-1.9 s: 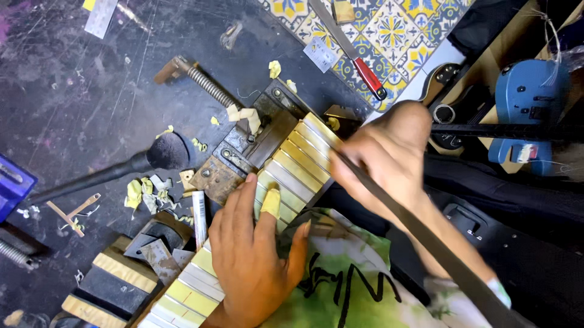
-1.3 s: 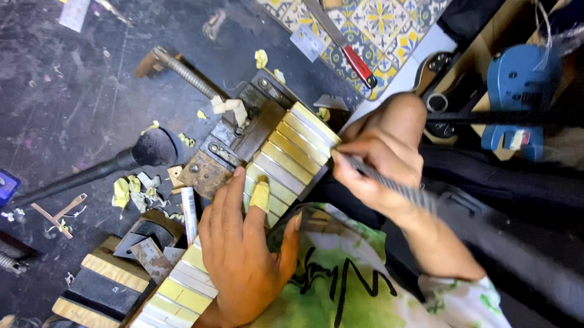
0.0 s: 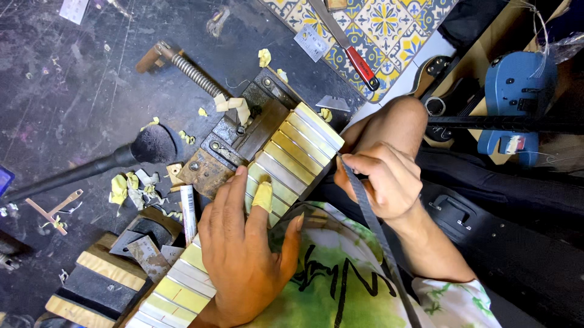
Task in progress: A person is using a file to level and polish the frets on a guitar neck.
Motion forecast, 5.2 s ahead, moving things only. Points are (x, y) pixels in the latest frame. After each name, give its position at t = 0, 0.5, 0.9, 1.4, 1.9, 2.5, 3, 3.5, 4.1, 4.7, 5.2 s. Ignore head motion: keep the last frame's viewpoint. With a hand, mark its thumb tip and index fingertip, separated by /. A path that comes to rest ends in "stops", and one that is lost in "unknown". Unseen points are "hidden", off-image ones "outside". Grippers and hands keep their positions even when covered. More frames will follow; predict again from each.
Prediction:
long dark gray sandpaper strip: (379, 232) (402, 236) (428, 210) (417, 230) (403, 195) (436, 205) (449, 148) (404, 55) (463, 176) (453, 219) (447, 206)
left hand: (298, 218)/(263, 219) (298, 219)/(263, 217) (298, 218)/(264, 216) (298, 218)/(264, 221) (297, 218)/(261, 218) (296, 220)/(263, 215) (299, 216)/(264, 217) (298, 215)/(263, 215) (299, 206)/(266, 197) (301, 207)/(262, 185) (302, 207)/(261, 181)
right hand: (337, 158)/(347, 156) (339, 162)/(347, 156) (333, 154)/(339, 152) (336, 153)/(345, 158) (312, 127)/(318, 133) (321, 142)/(329, 141) (334, 142)/(342, 147) (308, 114)/(331, 135) (347, 149)/(357, 148) (347, 154)/(349, 152) (342, 151)/(347, 151)

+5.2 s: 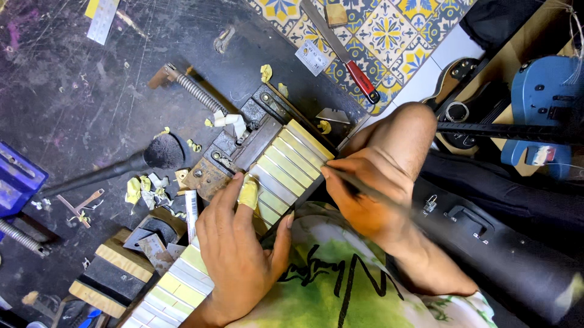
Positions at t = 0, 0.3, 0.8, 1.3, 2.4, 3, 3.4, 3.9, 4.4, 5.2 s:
long dark gray sandpaper strip: (424, 225) (438, 155) (438, 203) (427, 187) (436, 197) (281, 53) (265, 54) (433, 203) (440, 147) (316, 243)
left hand: (288, 217)/(251, 190) (286, 219)/(251, 197) (288, 216)/(253, 201) (290, 214)/(255, 203) (291, 213)/(254, 184) (290, 214)/(252, 186) (291, 216)/(255, 187) (292, 215)/(255, 182) (292, 214)/(255, 192) (294, 215)/(257, 192)
right hand: (327, 165)/(331, 166) (328, 145)/(333, 148) (329, 166)/(333, 163) (321, 158)/(326, 162) (322, 163)/(331, 164) (280, 123)/(307, 141) (281, 124)/(307, 143) (333, 158)/(337, 161) (335, 165)/(340, 166) (329, 162)/(321, 161)

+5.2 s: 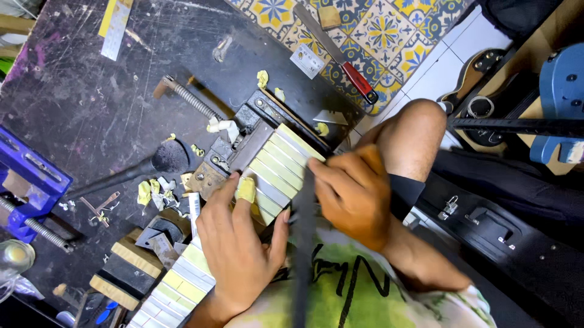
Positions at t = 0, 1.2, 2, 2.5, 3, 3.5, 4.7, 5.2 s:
long dark gray sandpaper strip: (304, 241) (233, 218) (353, 124) (214, 116) (296, 240) (444, 143) (330, 78) (407, 98)
right hand: (317, 162)/(309, 161) (291, 149)/(290, 149) (299, 154)/(316, 171) (284, 141)/(287, 146) (311, 158)/(306, 159) (332, 171)/(337, 174) (291, 134)/(311, 148) (304, 152)/(325, 163)

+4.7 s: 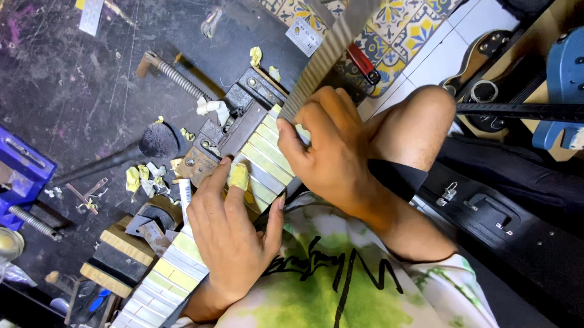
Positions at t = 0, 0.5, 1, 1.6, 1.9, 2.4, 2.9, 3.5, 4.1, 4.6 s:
long dark gray sandpaper strip: (327, 53) (412, 76) (423, 106) (303, 45) (421, 100) (339, 60) (449, 172) (399, 62) (358, 50) (423, 107)
left hand: (280, 200)/(240, 181) (278, 201)/(240, 176) (279, 200)/(245, 186) (279, 200)/(241, 176) (280, 200)/(243, 177) (281, 201)/(243, 178) (282, 200)/(242, 175) (280, 206)/(243, 183) (279, 206)/(243, 194) (278, 207)/(241, 189)
right hand: (284, 116)/(306, 132) (299, 137)/(321, 148) (314, 147)/(339, 158) (270, 109)/(292, 122) (311, 149)/(341, 163) (286, 124)/(312, 138) (329, 161)/(338, 164) (298, 128)/(322, 141) (280, 117)/(313, 130) (296, 136)/(311, 142)

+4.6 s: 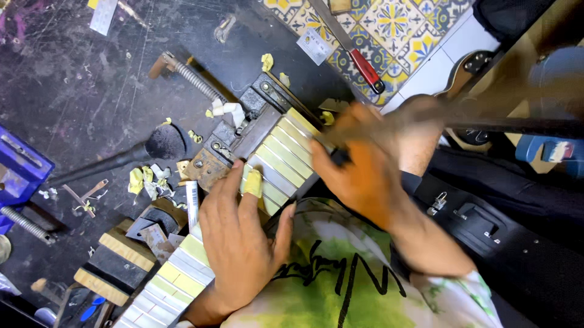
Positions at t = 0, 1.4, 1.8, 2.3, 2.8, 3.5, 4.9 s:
long dark gray sandpaper strip: (433, 112) (346, 238) (362, 248) (393, 224) (434, 222) (449, 195) (344, 61)
left hand: (290, 207)/(255, 188) (288, 213)/(257, 207) (287, 212)/(255, 205) (290, 209)/(256, 199) (292, 208)/(256, 181) (292, 199)/(255, 181) (294, 200)/(260, 181)
right hand: (310, 138)/(325, 143) (319, 153)/(332, 165) (316, 157)/(332, 163) (322, 143)/(332, 159) (331, 148)/(340, 160) (339, 158)/(344, 147) (298, 120)/(318, 133)

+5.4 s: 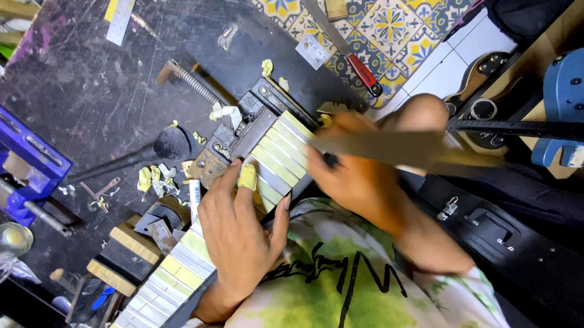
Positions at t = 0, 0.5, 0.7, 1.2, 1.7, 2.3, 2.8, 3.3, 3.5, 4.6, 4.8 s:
long dark gray sandpaper strip: (401, 149) (449, 178) (424, 180) (383, 196) (436, 205) (417, 238) (413, 238) (408, 261) (415, 267) (399, 273) (425, 208)
left hand: (285, 199)/(249, 172) (300, 247)/(286, 227) (318, 259)/(322, 238) (335, 262)/(325, 248) (320, 230)/(303, 208) (317, 234)/(297, 238) (312, 240)/(280, 245) (309, 250)/(282, 259) (309, 249)/(286, 252) (287, 264)/(258, 282) (287, 263)/(252, 278)
right hand: (309, 143)/(319, 144) (330, 231)/(331, 223) (327, 259)/(326, 246) (330, 255)/(327, 233) (341, 224)/(342, 216) (317, 224)/(321, 222) (328, 235)/(327, 228) (321, 251)/(320, 246) (318, 252)/(317, 249) (302, 274)/(305, 259) (327, 207)/(328, 208)

